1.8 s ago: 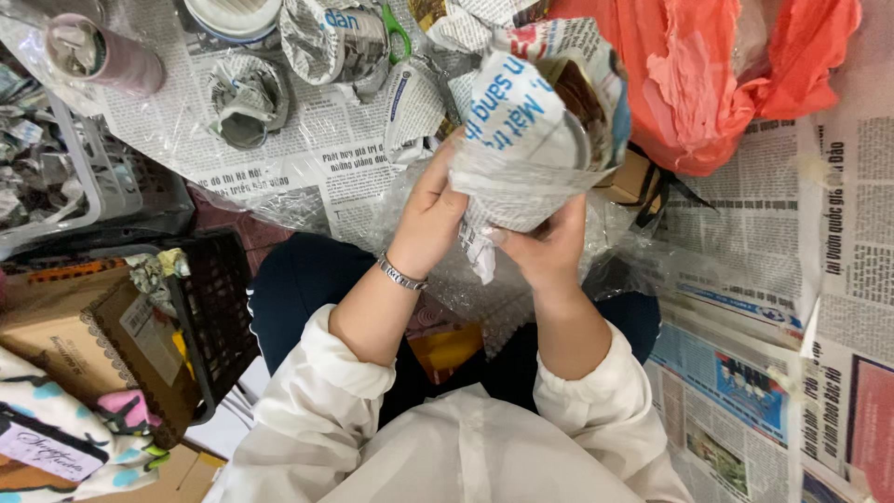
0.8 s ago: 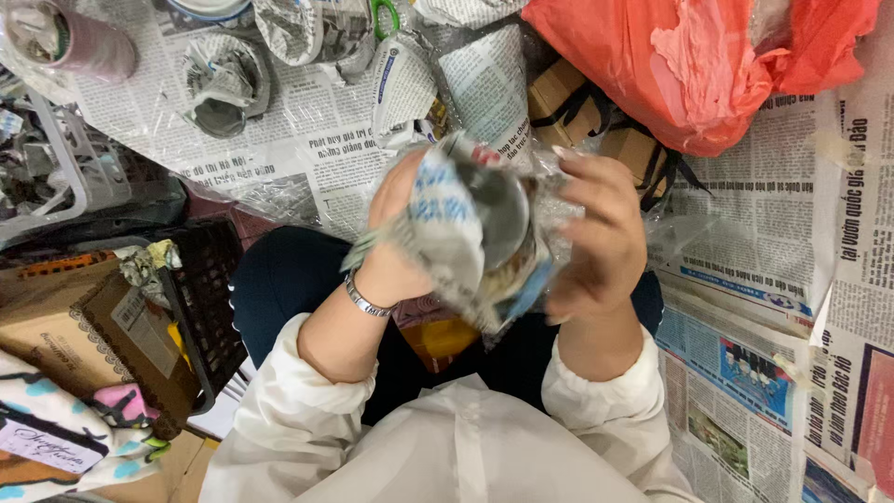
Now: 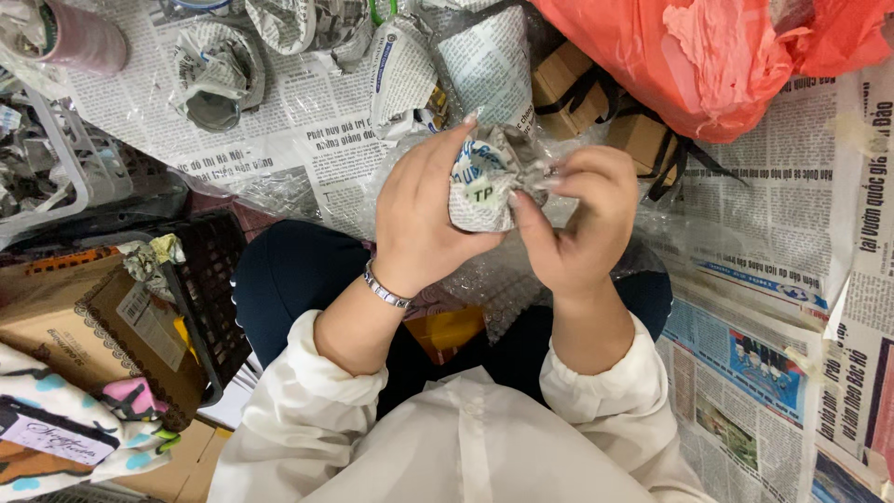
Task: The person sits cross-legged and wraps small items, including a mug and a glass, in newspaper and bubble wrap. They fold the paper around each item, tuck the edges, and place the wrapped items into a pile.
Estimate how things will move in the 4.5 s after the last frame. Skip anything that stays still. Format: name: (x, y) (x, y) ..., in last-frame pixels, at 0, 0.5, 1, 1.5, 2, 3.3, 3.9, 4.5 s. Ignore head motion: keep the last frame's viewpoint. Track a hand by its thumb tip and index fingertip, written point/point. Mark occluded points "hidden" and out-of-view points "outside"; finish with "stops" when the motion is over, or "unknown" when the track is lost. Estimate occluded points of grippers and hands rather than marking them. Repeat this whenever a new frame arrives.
newspaper-wrapped cup: (489, 182) (477, 170) (478, 173) (476, 179) (471, 191) (481, 187) (484, 170) (483, 209)
left hand: (499, 226)/(472, 122) (489, 203)/(454, 113) (478, 201)/(482, 122) (482, 208)/(490, 130) (488, 219)/(492, 139) (498, 223)/(457, 133) (499, 309)/(509, 220) (481, 273)/(450, 140)
right hand: (516, 190)/(557, 184) (477, 200)/(483, 191) (469, 192)/(503, 173) (465, 200)/(484, 164) (464, 209)/(480, 207) (628, 139)/(544, 146) (558, 195)/(520, 170) (525, 226)/(504, 127)

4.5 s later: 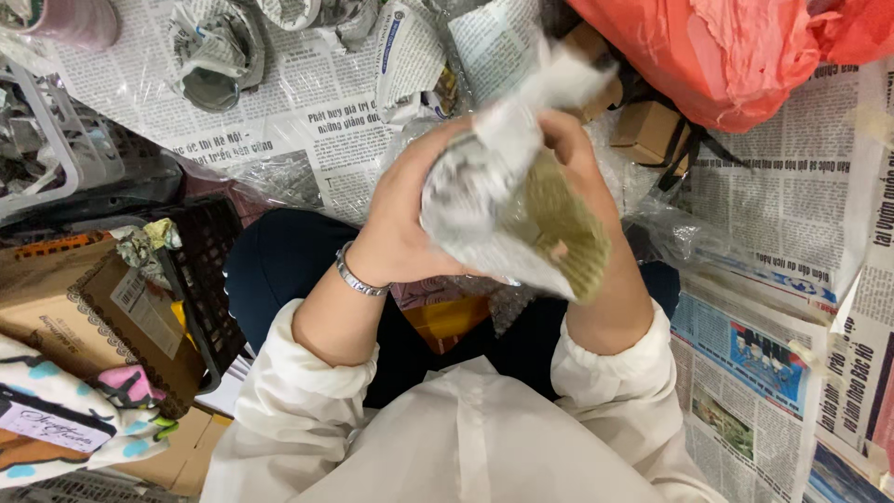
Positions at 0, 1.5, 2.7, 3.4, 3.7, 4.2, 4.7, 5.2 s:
newspaper-wrapped cup: (496, 203) (510, 205) (498, 206) (498, 208) (481, 206) (471, 201) (478, 182) (471, 189)
left hand: (491, 267)/(462, 132) (512, 261)/(477, 143) (511, 254)/(494, 152) (487, 254)/(503, 169) (482, 252)/(485, 159) (460, 242)/(497, 176) (468, 238)/(483, 161) (450, 205)/(437, 128)
right hand: (542, 220)/(521, 118) (576, 223)/(516, 173) (531, 209)/(507, 184) (514, 169)/(492, 126) (490, 180)/(479, 125) (468, 186)/(472, 125) (507, 164)/(499, 131) (506, 183)/(489, 137)

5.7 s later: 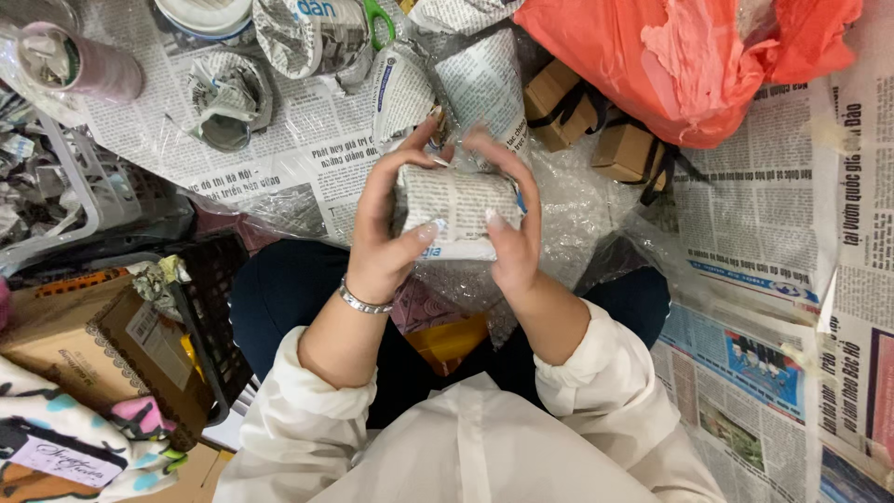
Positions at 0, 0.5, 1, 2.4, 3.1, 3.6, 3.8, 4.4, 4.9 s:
newspaper-wrapped cup: (458, 212) (453, 214) (396, 249) (416, 185) (431, 170) (431, 167) (433, 164) (418, 159) (421, 178)
left hand: (436, 227)/(431, 166) (432, 226)/(418, 167) (385, 275)/(385, 208) (413, 225)/(418, 167) (423, 203)/(437, 145) (423, 195)/(424, 143) (424, 209)/(412, 146) (415, 191)/(347, 140) (421, 201)/(391, 226)
right hand: (498, 212)/(486, 152) (520, 173)/(487, 134) (434, 235)/(396, 185) (433, 231)/(443, 162) (456, 229)/(474, 140) (424, 245)/(438, 184) (431, 230)/(439, 176) (459, 181)/(445, 163) (458, 187)/(441, 154)

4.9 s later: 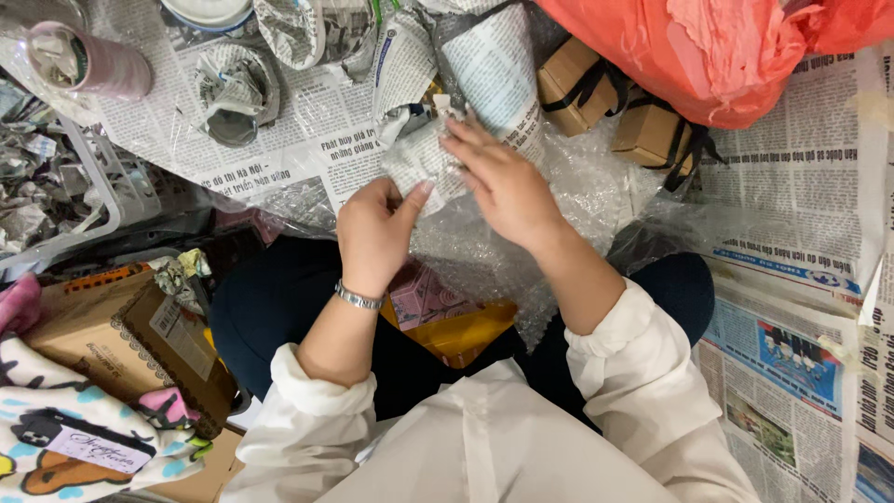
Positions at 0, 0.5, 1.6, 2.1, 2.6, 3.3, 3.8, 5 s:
small dark glass in newspaper: (230, 123) (230, 123) (230, 123) (230, 123) (242, 123) (280, 135) (369, 129) (348, 128)
left hand: (427, 189)/(397, 215) (409, 174)/(409, 186) (403, 168)/(371, 160) (274, 131)/(243, 116) (265, 116)/(219, 84) (292, 124)/(257, 95) (396, 132)/(356, 79) (363, 189)/(331, 128)
right hand: (465, 172)/(447, 139) (437, 188)/(433, 141) (431, 199)/(423, 146) (432, 228)/(428, 166) (425, 226)/(410, 169) (428, 222)/(417, 167) (426, 222)/(413, 168) (430, 222)/(419, 163)

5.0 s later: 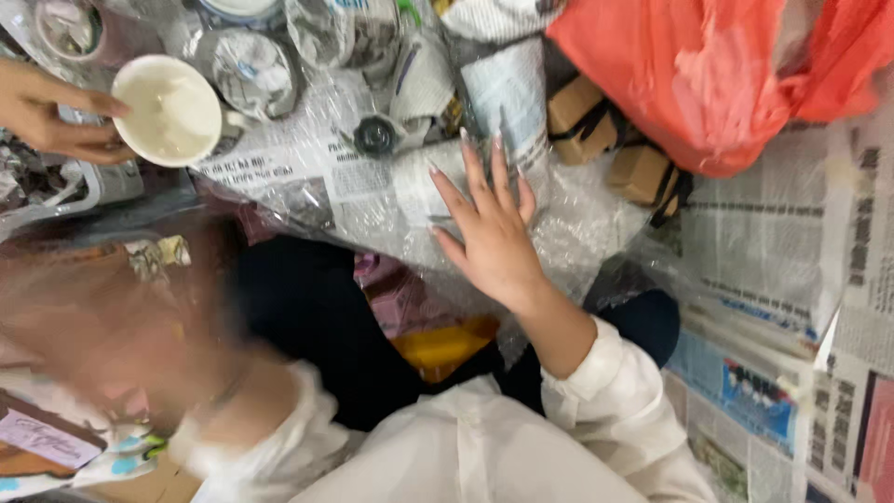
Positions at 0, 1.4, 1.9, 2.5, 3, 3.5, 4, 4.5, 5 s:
newspaper sheet with red headline: hidden hidden (278, 58) (534, 200) (485, 174) (559, 154) (532, 125) (526, 128) (590, 175)
right hand: (438, 236)/(437, 179) (460, 223)/(455, 178) (473, 211)/(502, 140) (557, 186)/(619, 160) (494, 225)/(513, 153) (624, 171)/(593, 127) (647, 165)/(618, 126) (693, 171)/(703, 135) (741, 183)/(738, 133)

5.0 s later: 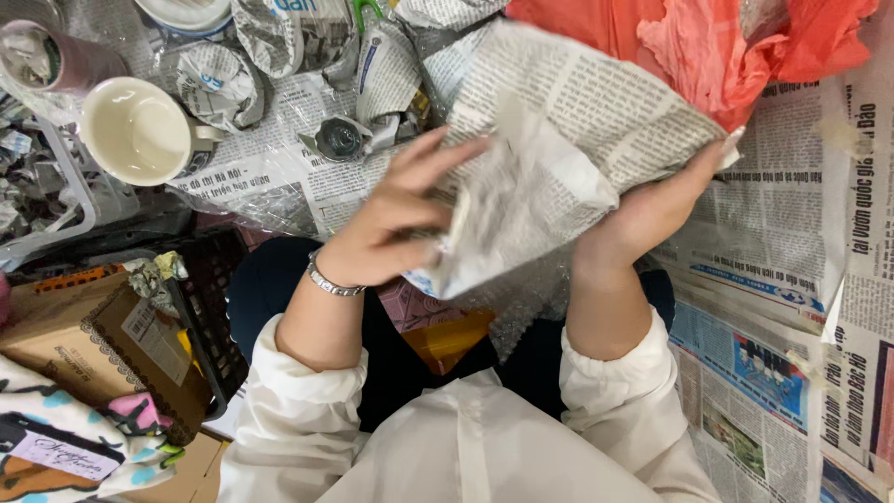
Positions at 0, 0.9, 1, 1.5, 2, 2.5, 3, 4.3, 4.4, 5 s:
newspaper sheet with red headline: (559, 154) (564, 92) (601, 93) (594, 63) (649, 168) (536, 324) (568, 326) (599, 349) (601, 351) (600, 371)
cream ribbed cup: (186, 8) (186, 8) (186, 8) outside (198, 83) (562, 402) (563, 400) (574, 387) (573, 391) (578, 410)
left hand: (437, 245)/(455, 235) (283, 91)/(257, 41) (226, 21)/outside outside (251, 111)/(205, 98) (534, 421)/(527, 402) (529, 413)/(524, 393) (543, 396)/(532, 381) (542, 402)/(529, 389) (551, 440)/(561, 419)
right hand: (721, 147)/(716, 94) (561, 143)/(557, 116) (614, 140)/(604, 101) (619, 139)/(603, 87) (653, 218)/(656, 184) (586, 360)/(599, 340) (637, 336)/(626, 326) (538, 454)/(579, 385) (540, 443)/(578, 388) (586, 417)/(588, 385)

